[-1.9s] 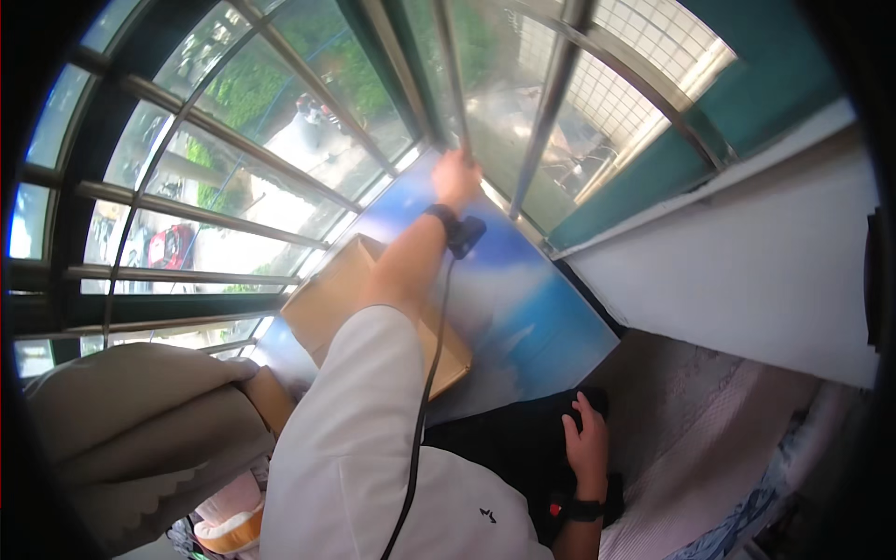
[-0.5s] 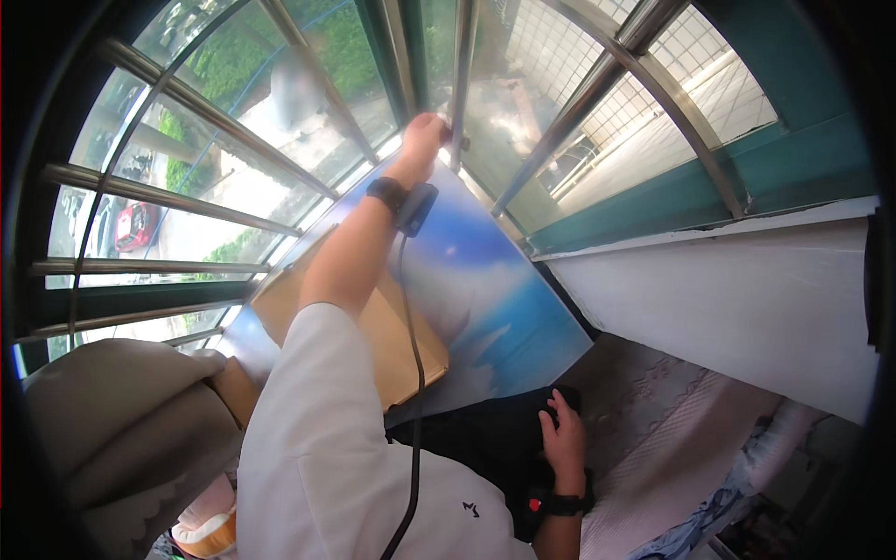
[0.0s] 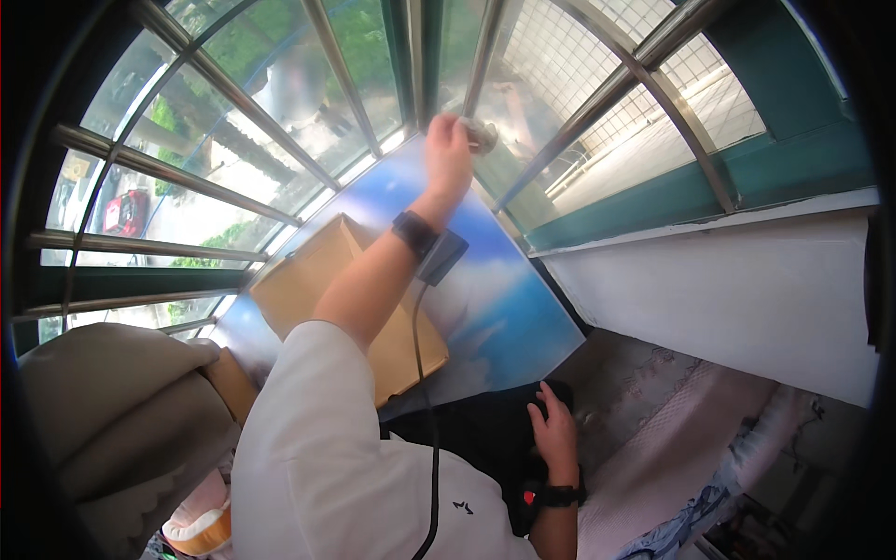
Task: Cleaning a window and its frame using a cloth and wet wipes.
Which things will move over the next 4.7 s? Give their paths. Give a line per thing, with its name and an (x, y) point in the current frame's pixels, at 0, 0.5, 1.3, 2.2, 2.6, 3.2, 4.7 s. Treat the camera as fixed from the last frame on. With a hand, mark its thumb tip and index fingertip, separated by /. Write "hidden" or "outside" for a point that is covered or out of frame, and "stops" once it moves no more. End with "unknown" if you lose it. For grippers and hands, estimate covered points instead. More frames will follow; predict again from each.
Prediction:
crumpled grayish-white wet wipe: (479, 136) (503, 138) (493, 182) (499, 206) (502, 216) (628, 187) outside
left hand: (461, 120)/(464, 122) (498, 132)/(499, 131) (497, 178)/(491, 176) (524, 132)/(524, 139) (499, 214)/(501, 218) (631, 198)/(611, 135) (650, 36)/(636, 8)

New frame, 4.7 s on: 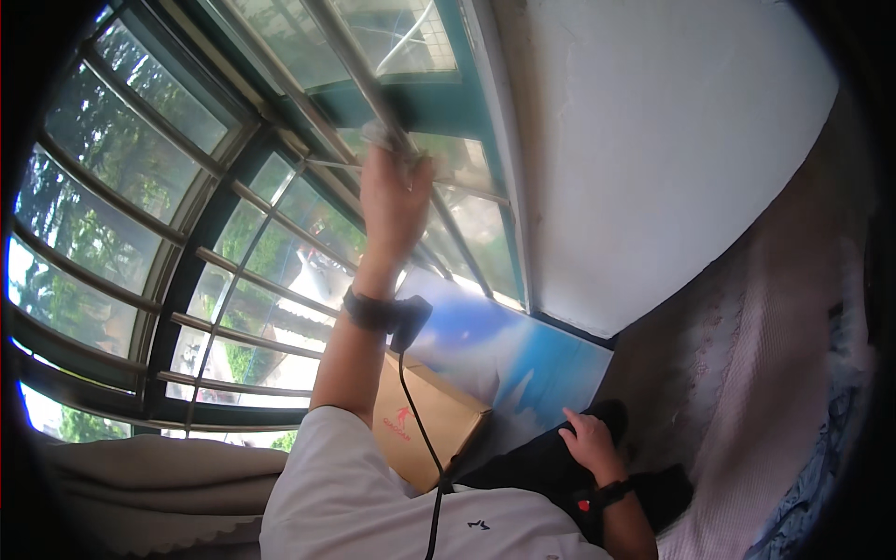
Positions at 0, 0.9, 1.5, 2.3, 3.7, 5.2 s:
crumpled grayish-white wet wipe: (391, 141) outside (383, 48) outside hidden hidden
left hand: (418, 149)/(406, 136) outside (367, 49)/(347, 58) outside unknown

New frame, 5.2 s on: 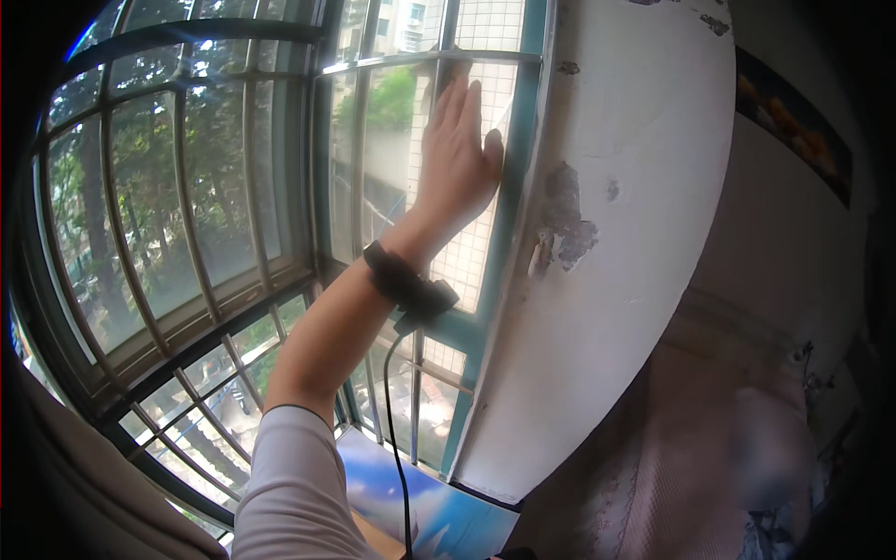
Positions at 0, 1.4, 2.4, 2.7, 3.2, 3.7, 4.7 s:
crumpled grayish-white wet wipe: (458, 66) (508, 61) (497, 99) (526, 121) (472, 309) (495, 245) (420, 239)
left hand: (500, 131)/(476, 77) (519, 119)/(509, 85) (486, 117)/(492, 101) (515, 121)/(515, 91) (465, 289)/(476, 282) (482, 253)/(491, 246) (416, 245)/(420, 187)

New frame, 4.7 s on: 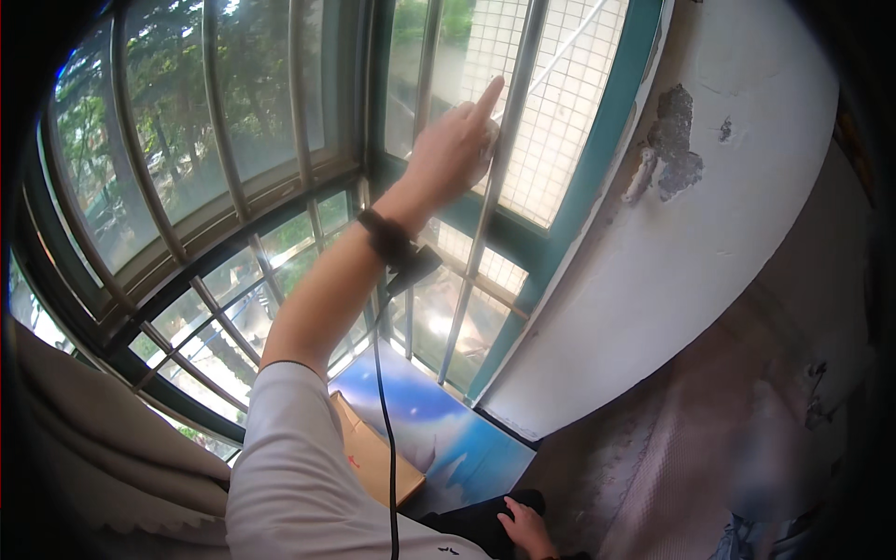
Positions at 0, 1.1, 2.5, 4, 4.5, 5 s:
crumpled grayish-white wet wipe: (490, 137) outside outside hidden hidden outside
left hand: (483, 144)/(497, 79) (525, 18)/outside outside unknown

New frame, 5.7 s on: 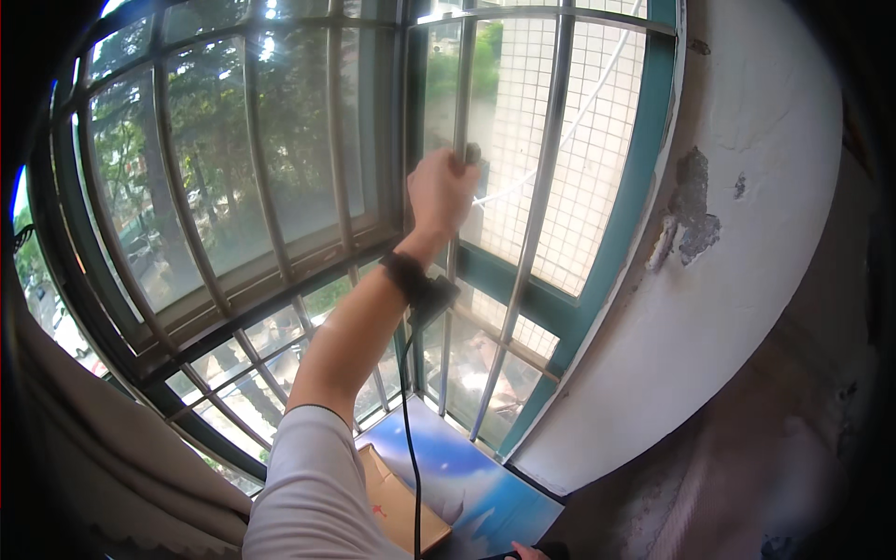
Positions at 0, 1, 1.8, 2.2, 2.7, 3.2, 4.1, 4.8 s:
crumpled grayish-white wet wipe: (473, 160) (466, 170) (456, 230) (418, 211) (441, 208) (454, 224) (462, 228) (447, 223)
left hand: (471, 166)/(455, 172) (474, 179)/(461, 180) (445, 229)/(451, 227) (403, 218)/(407, 214) (426, 197)/(426, 192) (439, 229)/(446, 223) (450, 227)/(457, 215) (437, 222)/(441, 211)

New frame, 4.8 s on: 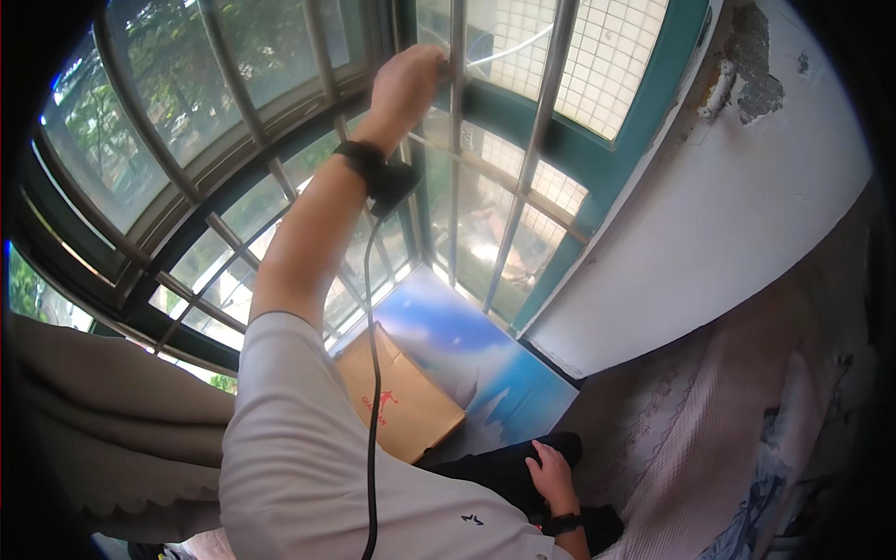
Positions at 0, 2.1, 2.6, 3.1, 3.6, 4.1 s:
crumpled grayish-white wet wipe: (447, 64) (426, 140) (474, 152) (512, 183) (469, 97) (472, 81)
left hand: (435, 64)/(439, 53) (405, 127)/(406, 122) (456, 151)/(458, 143) (508, 191)/(510, 186) (486, 117)/(479, 93) (496, 101)/(491, 85)

